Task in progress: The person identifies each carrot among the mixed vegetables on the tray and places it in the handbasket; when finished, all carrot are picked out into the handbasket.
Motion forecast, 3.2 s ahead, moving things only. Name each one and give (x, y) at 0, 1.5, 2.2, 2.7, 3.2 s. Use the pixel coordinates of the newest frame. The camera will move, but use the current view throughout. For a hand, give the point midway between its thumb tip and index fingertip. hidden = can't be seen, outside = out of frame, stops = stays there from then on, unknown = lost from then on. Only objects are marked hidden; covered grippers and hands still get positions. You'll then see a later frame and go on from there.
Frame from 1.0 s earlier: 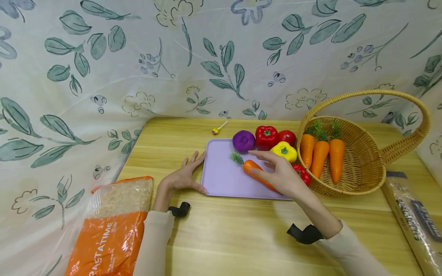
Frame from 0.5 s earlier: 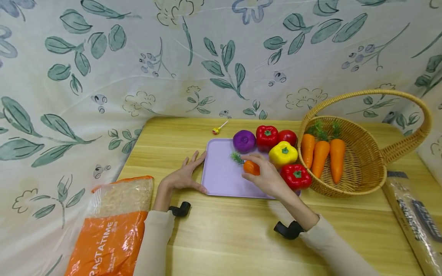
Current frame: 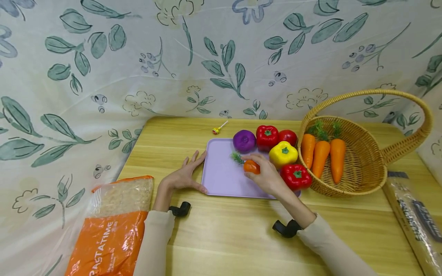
orange carrot with green top: (256, 169) (256, 169) (264, 176) (302, 172) (341, 169)
right hand: (248, 166) (249, 168) (254, 162) (292, 155) (333, 150)

